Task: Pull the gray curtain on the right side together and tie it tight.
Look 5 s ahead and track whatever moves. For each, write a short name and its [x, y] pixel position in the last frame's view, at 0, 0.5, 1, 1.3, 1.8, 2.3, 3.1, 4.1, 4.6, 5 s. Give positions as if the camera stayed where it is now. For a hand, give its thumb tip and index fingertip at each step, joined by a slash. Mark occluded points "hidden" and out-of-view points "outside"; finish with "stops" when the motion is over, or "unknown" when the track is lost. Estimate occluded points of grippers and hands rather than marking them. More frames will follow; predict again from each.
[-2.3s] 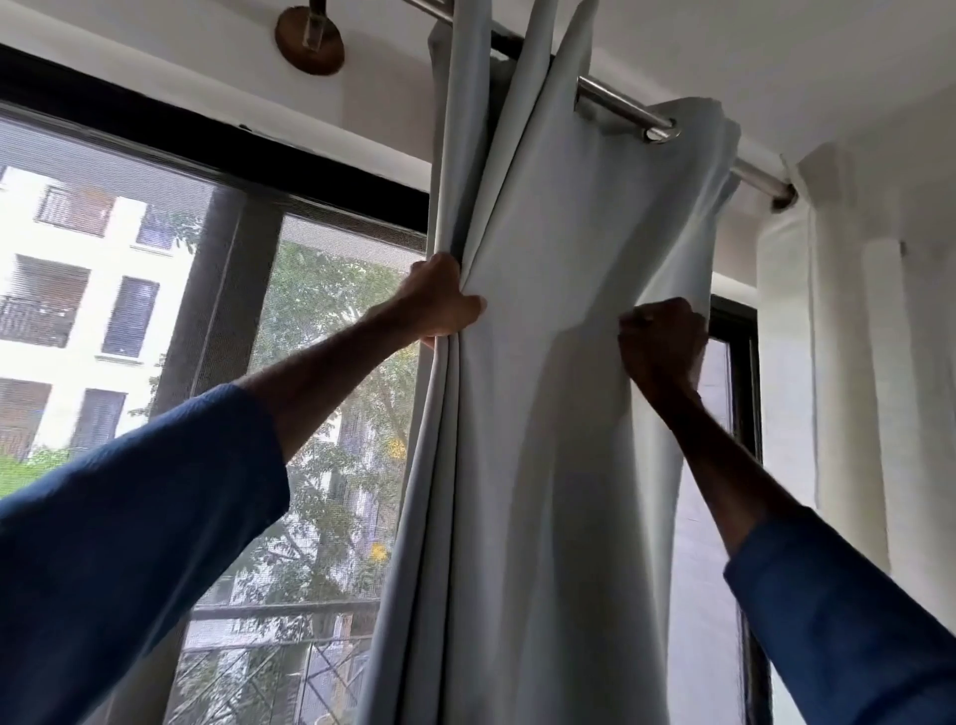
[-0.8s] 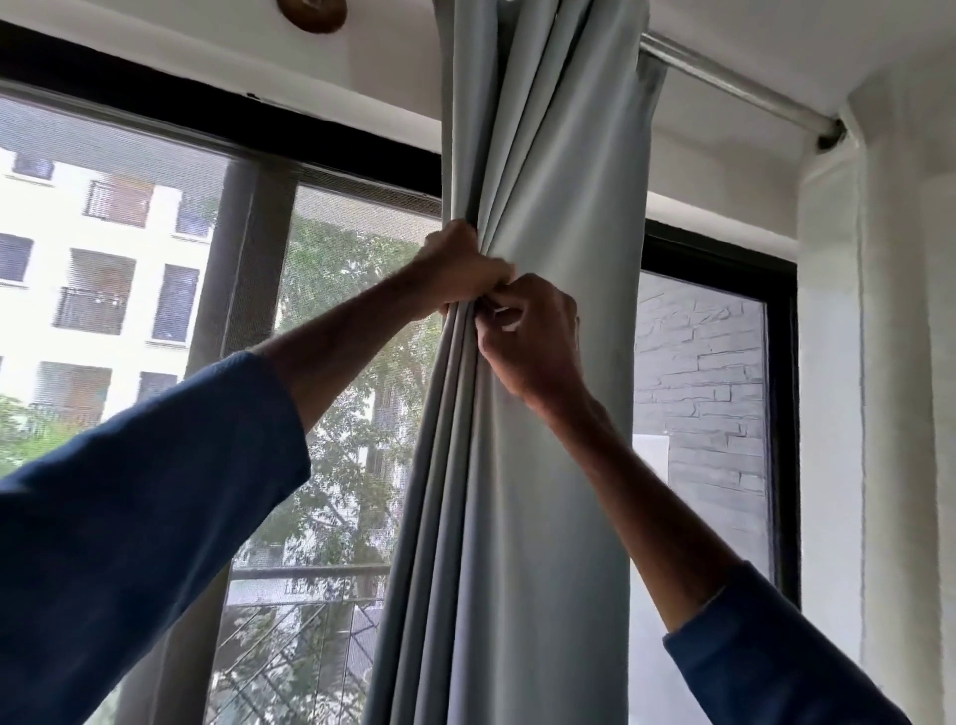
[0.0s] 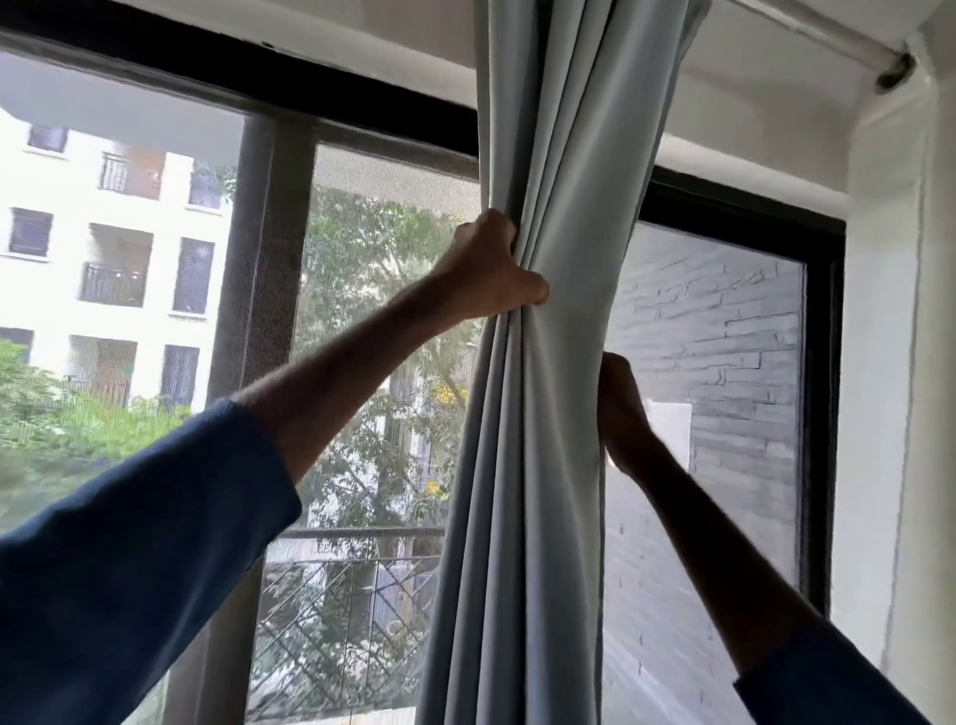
gray curtain: [538, 359] [527, 412] [532, 411] [514, 406] [530, 420] [530, 406] [538, 444] outside outside outside
left hand: [558, 297]/[514, 269] [531, 335]/[501, 293] [524, 343]/[505, 318] [526, 335]/[516, 323] [549, 346]/[544, 334] [549, 344]/[509, 319] [530, 359]/[497, 330] [521, 645]/[514, 632] outside unknown
right hand: [568, 374]/[571, 399] [567, 376]/[546, 382] [597, 408]/[602, 372] [550, 392]/[551, 356] [553, 425]/[545, 398] [580, 397]/[576, 370] [561, 400]/[570, 403] [545, 680]/[537, 622] outside unknown

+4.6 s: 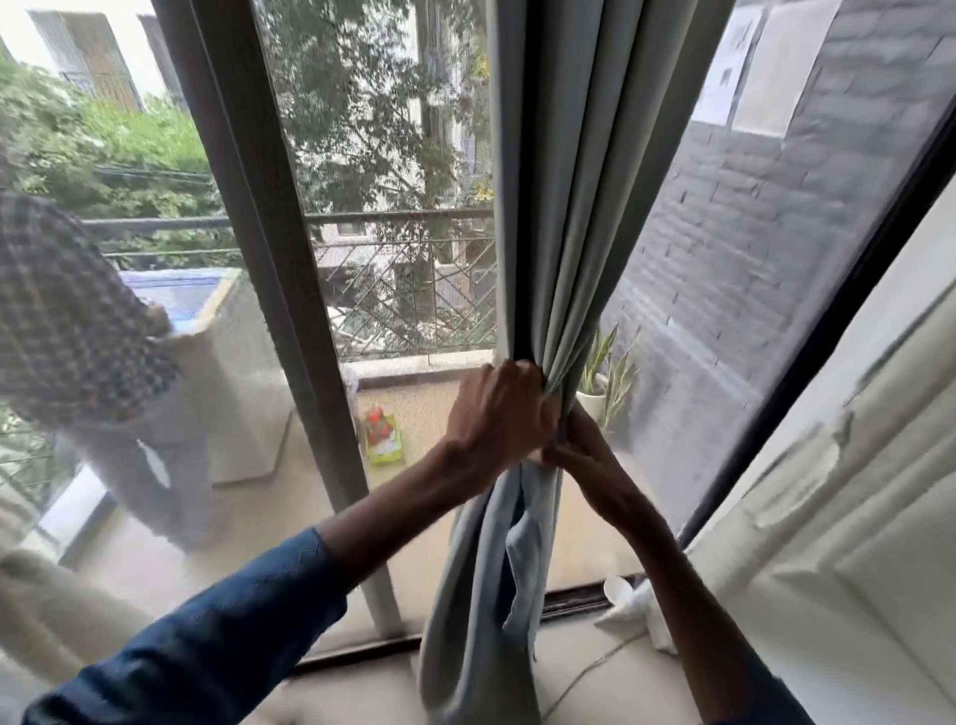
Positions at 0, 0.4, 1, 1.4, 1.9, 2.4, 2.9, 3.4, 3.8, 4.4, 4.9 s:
gray curtain: [550, 329] [544, 337] [537, 348] [523, 359] [537, 368] [548, 382] [536, 383] [519, 374] [512, 373] [523, 381] [503, 387]

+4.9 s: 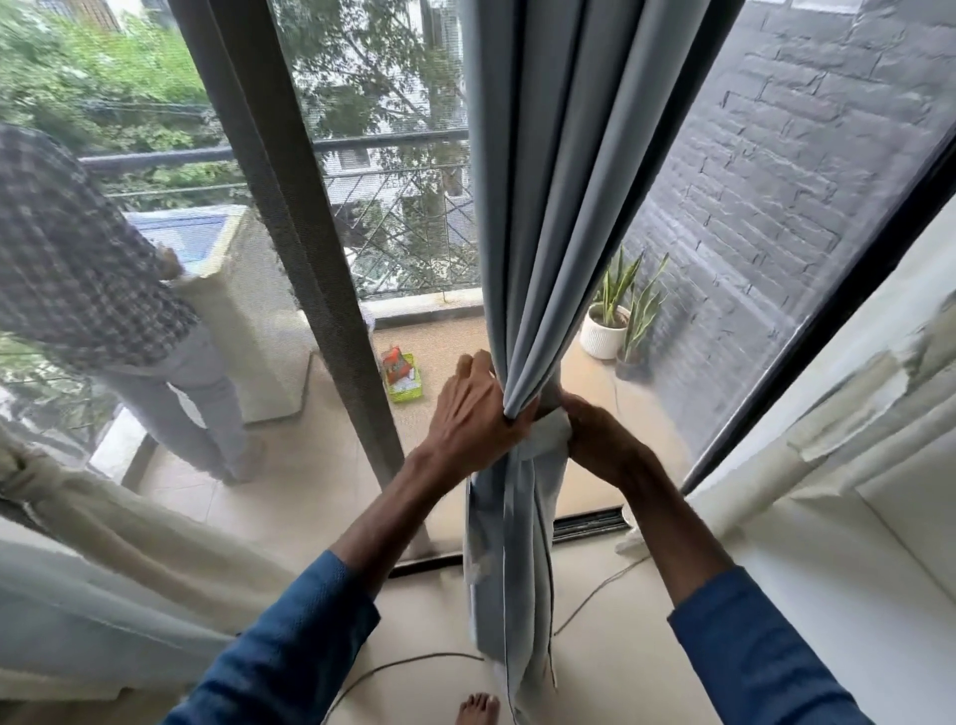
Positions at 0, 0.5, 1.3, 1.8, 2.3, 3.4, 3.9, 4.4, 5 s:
gray curtain: [535, 314] [536, 309] [529, 311] [510, 304] [531, 305] [513, 307] [542, 314] [522, 322] [545, 296]
left hand: [537, 391]/[509, 386] [526, 392]/[512, 407] [518, 385]/[517, 398] [499, 375]/[492, 396] [525, 390]/[508, 414] [510, 404]/[508, 408] [534, 416]/[536, 408] [521, 401]/[521, 405] [551, 394]/[537, 384]
right hand: [544, 385]/[510, 400] [525, 432]/[556, 389] [476, 465]/[472, 475] [549, 460]/[573, 478] [600, 446]/[594, 409] [538, 402]/[527, 381] [553, 408]/[546, 407] [552, 432]/[538, 423] [552, 446]/[547, 409]

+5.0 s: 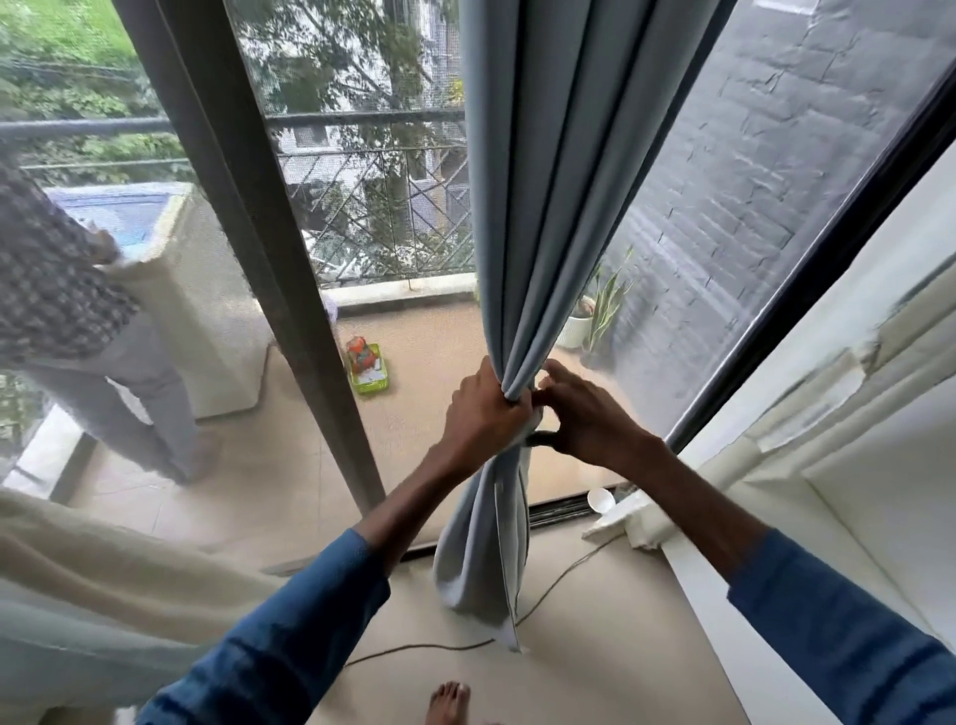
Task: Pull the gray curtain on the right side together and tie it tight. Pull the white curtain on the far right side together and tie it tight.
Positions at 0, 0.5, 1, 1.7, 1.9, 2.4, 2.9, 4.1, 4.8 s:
gray curtain: [530, 299] [531, 290] [547, 270] [710, 61] stops
white sheer curtain: [836, 374] [836, 374] [836, 374] [836, 374] [836, 374] [836, 374] [836, 374] outside outside
left hand: [527, 393]/[512, 381] [544, 388]/[525, 379] [537, 402]/[496, 460] [721, 366]/[729, 346] [856, 310]/[859, 299] outside outside unknown
right hand: [528, 445]/[522, 407] [524, 429]/[520, 406] [547, 388]/[557, 363] [772, 333]/[767, 323] [944, 298]/[930, 288] outside outside unknown

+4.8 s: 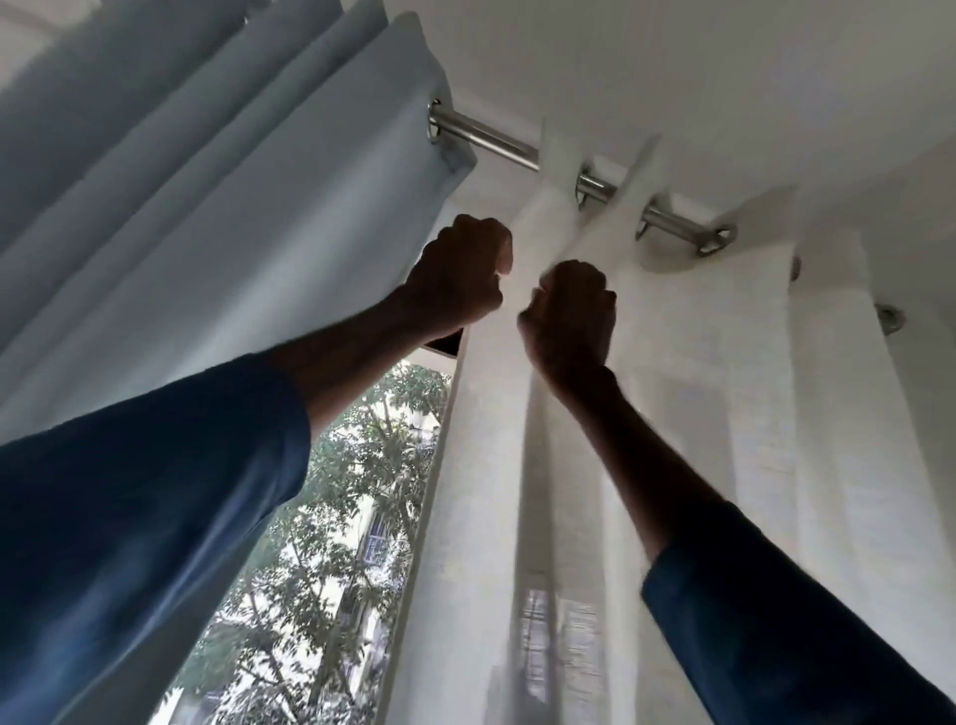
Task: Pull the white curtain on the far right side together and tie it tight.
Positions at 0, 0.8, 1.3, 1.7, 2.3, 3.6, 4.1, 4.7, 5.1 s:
white sheer curtain: [627, 463] [734, 509] [731, 523] [734, 513] [668, 527] [716, 570] [663, 524] [686, 547] [723, 582]
left hand: [485, 283]/[504, 272] [568, 430]/[569, 451] [577, 427]/[564, 444] [561, 415]/[549, 436] [543, 429]/[521, 443] [543, 505]/[542, 515] [528, 505]/[528, 505] [559, 503]/[558, 518] [607, 564]/[605, 574]
right hand: [545, 290]/[546, 287] [595, 469]/[591, 427] [707, 443]/[740, 432] [672, 466]/[673, 447] [581, 475]/[566, 487] [751, 497]/[801, 506] [589, 451]/[589, 448] [643, 541]/[647, 514] [634, 587]/[629, 571]

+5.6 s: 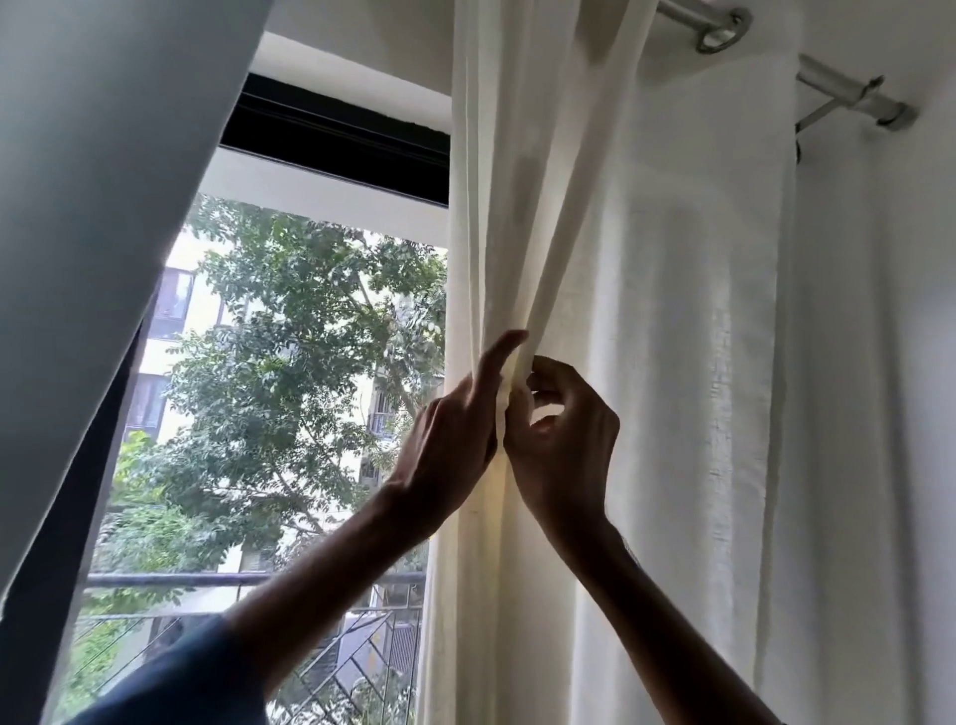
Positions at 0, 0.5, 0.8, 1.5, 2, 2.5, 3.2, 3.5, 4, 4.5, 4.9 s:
white sheer curtain: [605, 366] [600, 379] [601, 377] [582, 319] [506, 303] [512, 464] outside outside outside outside outside
left hand: [514, 395]/[515, 323] [477, 392]/[495, 413] [526, 371]/[499, 413] [508, 377]/[493, 398] [475, 378]/[463, 403] [488, 513]/[510, 484] outside outside outside outside outside
right hand: [524, 381]/[526, 361] [509, 424]/[505, 395] [496, 442]/[482, 427] [686, 318]/[705, 322] [503, 280]/[501, 269] [523, 474]/[530, 522] outside outside outside outside outside

